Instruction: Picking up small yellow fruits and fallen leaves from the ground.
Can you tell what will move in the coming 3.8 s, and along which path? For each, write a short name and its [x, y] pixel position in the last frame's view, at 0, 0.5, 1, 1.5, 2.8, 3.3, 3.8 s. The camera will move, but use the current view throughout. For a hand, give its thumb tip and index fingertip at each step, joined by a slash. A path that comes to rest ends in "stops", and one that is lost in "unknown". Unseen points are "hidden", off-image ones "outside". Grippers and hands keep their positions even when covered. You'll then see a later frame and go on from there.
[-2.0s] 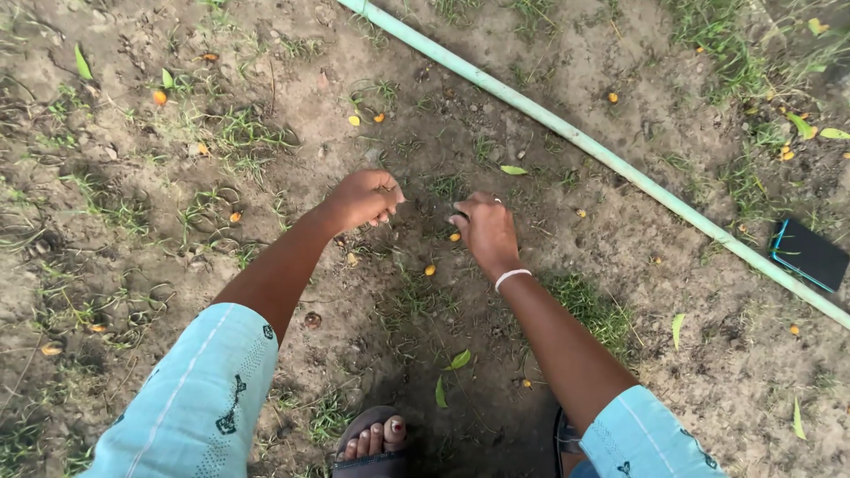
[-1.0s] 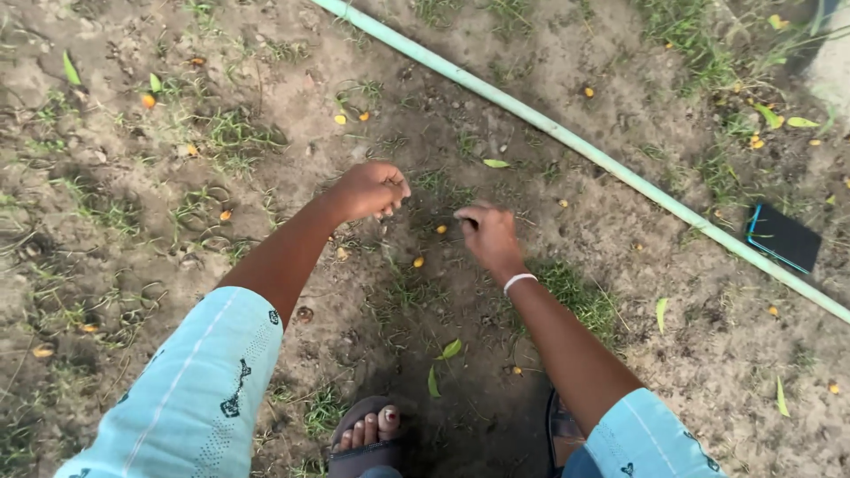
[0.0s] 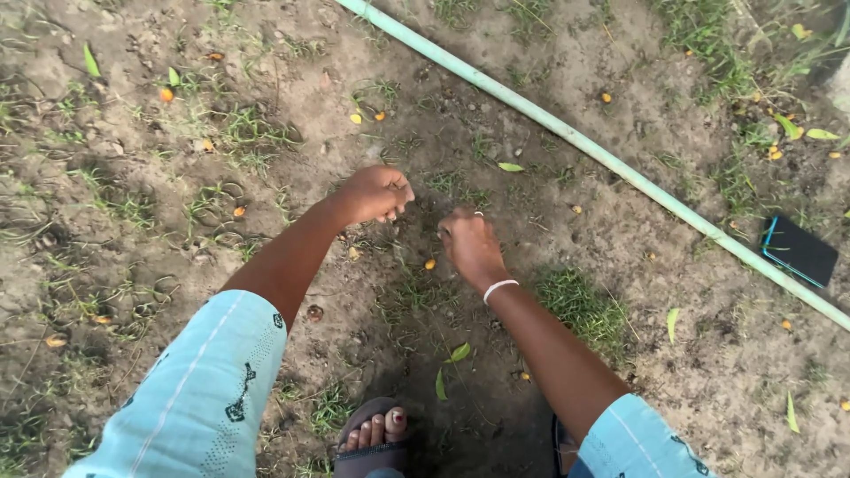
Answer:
left hand: [404, 197]/[407, 199] [439, 203]/[439, 207] [649, 279]/[611, 261] [415, 217]/[410, 214] [377, 243]/[389, 230] [377, 254]/[408, 239] [366, 226]/[356, 231]
right hand: [445, 236]/[440, 225] [526, 261]/[526, 258] [633, 256]/[622, 254] [462, 293]/[452, 272] [509, 260]/[507, 238] [426, 265]/[422, 254] [399, 270]/[404, 262]

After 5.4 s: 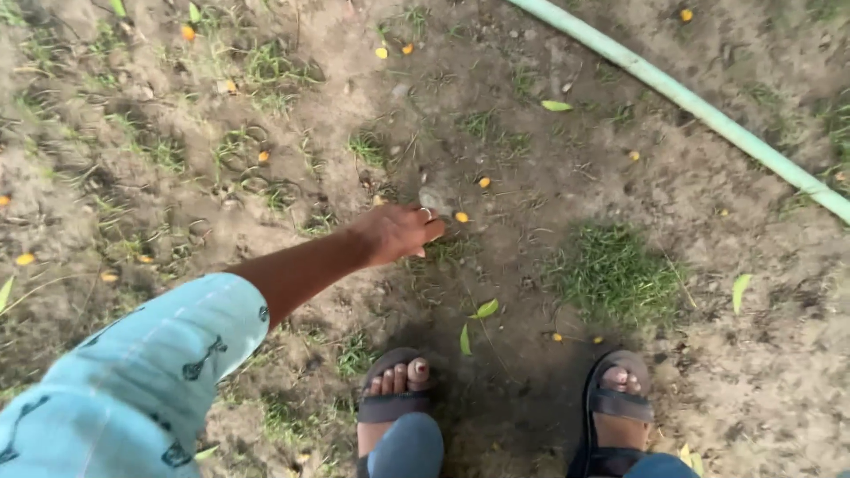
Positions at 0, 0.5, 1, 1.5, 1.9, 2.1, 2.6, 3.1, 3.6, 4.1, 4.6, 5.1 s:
left hand: [421, 263]/[434, 229] [418, 239]/[424, 232] [428, 245]/[433, 237] [407, 224]/[403, 224] [358, 215]/[372, 227] [357, 218]/[367, 235] [361, 219]/[358, 241] [376, 227]/[375, 237] [376, 230]/[375, 238] [385, 230]/[384, 238] [385, 235]/[383, 243] [380, 234]/[378, 243]

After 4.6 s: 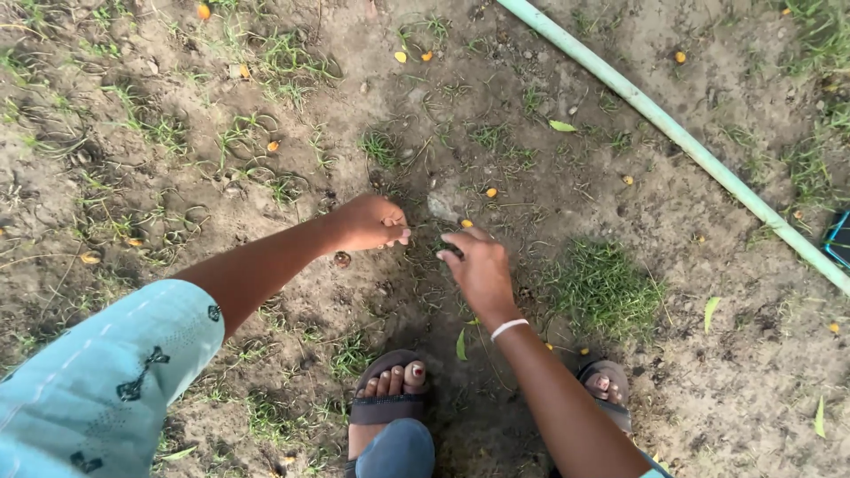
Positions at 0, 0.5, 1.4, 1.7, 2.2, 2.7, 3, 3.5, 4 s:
right hand: [441, 255]/[445, 236] [451, 246]/[446, 243] [447, 258]/[452, 245] [456, 254]/[452, 245] [479, 258]/[481, 254] [463, 266]/[457, 253] [465, 276]/[458, 272] [487, 253]/[486, 241] [502, 267]/[498, 262]

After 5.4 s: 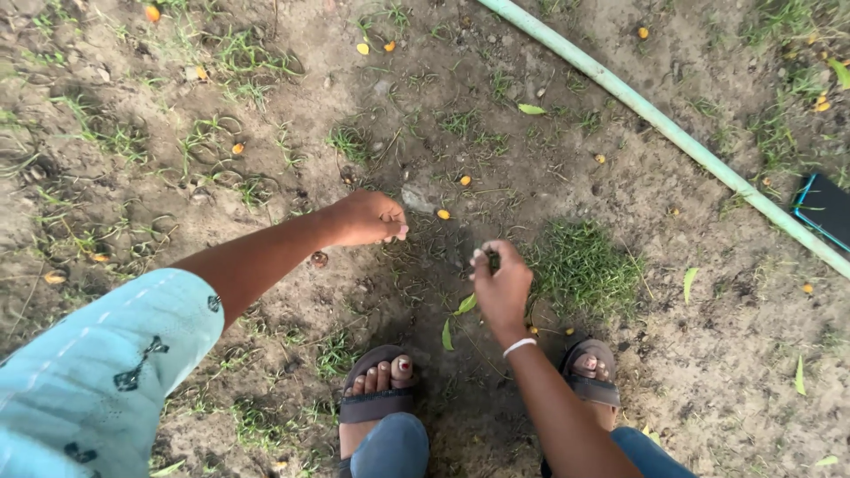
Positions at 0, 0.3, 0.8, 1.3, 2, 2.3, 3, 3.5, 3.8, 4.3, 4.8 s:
left hand: [402, 231]/[399, 235] [399, 231]/[397, 236] [387, 230]/[384, 237] [393, 232]/[387, 236] [683, 275]/[663, 255] [616, 258]/[615, 249] [475, 314]/[457, 285] [461, 312]/[444, 307] [497, 274]/[489, 272] [529, 219]/[519, 210] [514, 216]/[502, 204]
right hand: [476, 253]/[477, 249] [444, 256]/[439, 248] [435, 258]/[431, 249] [524, 181]/[524, 177] [720, 282]/[704, 268] [709, 270]/[708, 270] [661, 264]/[657, 257] [605, 295]/[597, 292] [593, 288]/[586, 284] [651, 203]/[655, 216] [633, 208]/[635, 217]

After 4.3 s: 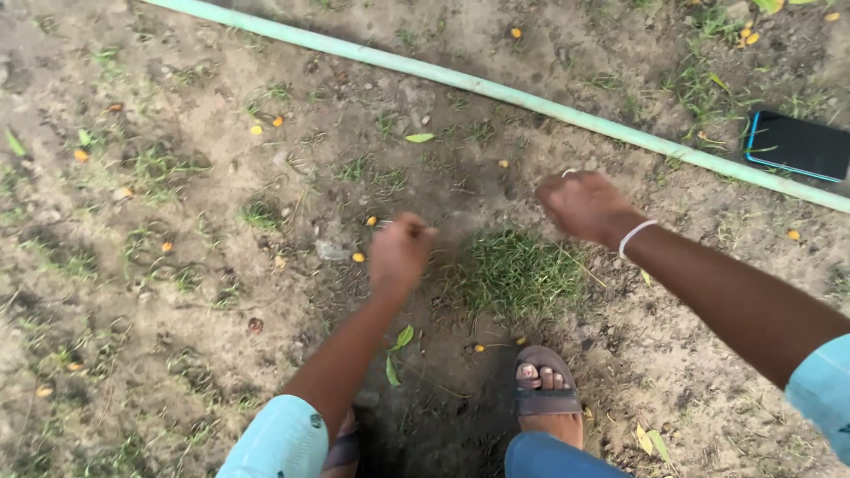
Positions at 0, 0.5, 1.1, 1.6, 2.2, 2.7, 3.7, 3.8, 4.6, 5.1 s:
left hand: [432, 235]/[423, 229] [422, 235]/[408, 227] [479, 253]/[471, 248] [441, 222]/[441, 211] [398, 224]/[400, 213] [406, 219]/[408, 208] [407, 211]/[410, 201] [408, 210]/[410, 201] [404, 216]/[407, 205] [394, 223]/[396, 214]
right hand: [551, 195]/[562, 208] [541, 205]/[548, 213] [544, 205]/[545, 210] [469, 164]/[467, 145] [474, 146]/[473, 138] [499, 222]/[486, 208] [501, 161]/[494, 138] [500, 160]/[489, 147] [506, 200]/[505, 199] [459, 175]/[450, 166]

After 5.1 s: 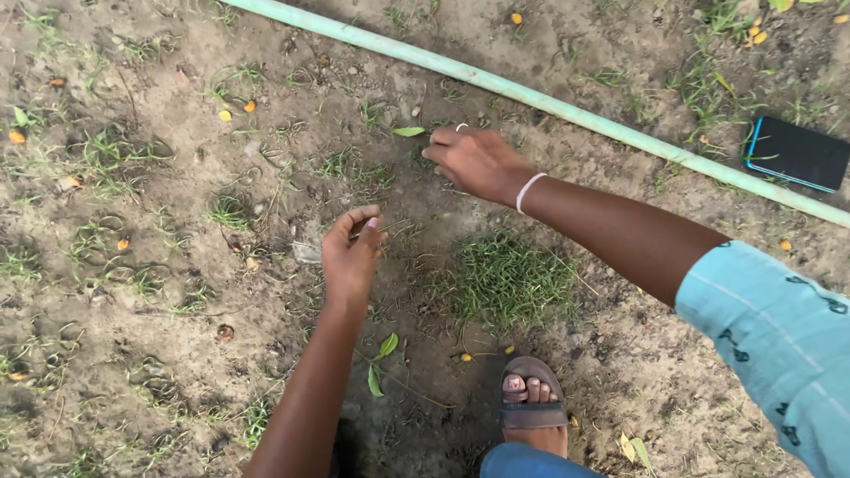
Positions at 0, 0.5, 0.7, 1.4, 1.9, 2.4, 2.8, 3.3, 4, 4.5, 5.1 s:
pile of pulled grass: [511, 279] [511, 279] [511, 279] [511, 279] [496, 287] [495, 289] [499, 274] [519, 260] [527, 258] [525, 243] [530, 234]
left hand: [374, 221]/[376, 210] [369, 222]/[372, 211] [371, 223]/[374, 212] [380, 228]/[380, 217] [379, 230]/[380, 220] [379, 231]/[381, 221] [380, 229]/[382, 219] [379, 230]/[381, 220] [390, 236]/[391, 226] [408, 252]/[405, 241] [431, 279]/[418, 273]
right hand: [446, 168]/[436, 158] [451, 158]/[442, 157] [443, 163]/[440, 160] [486, 255]/[504, 240] [496, 309]/[470, 271] [477, 296]/[456, 257] [509, 314]/[494, 283] [508, 336]/[485, 316] [492, 344]/[481, 326] [484, 325]/[456, 307] [492, 279]/[493, 268]

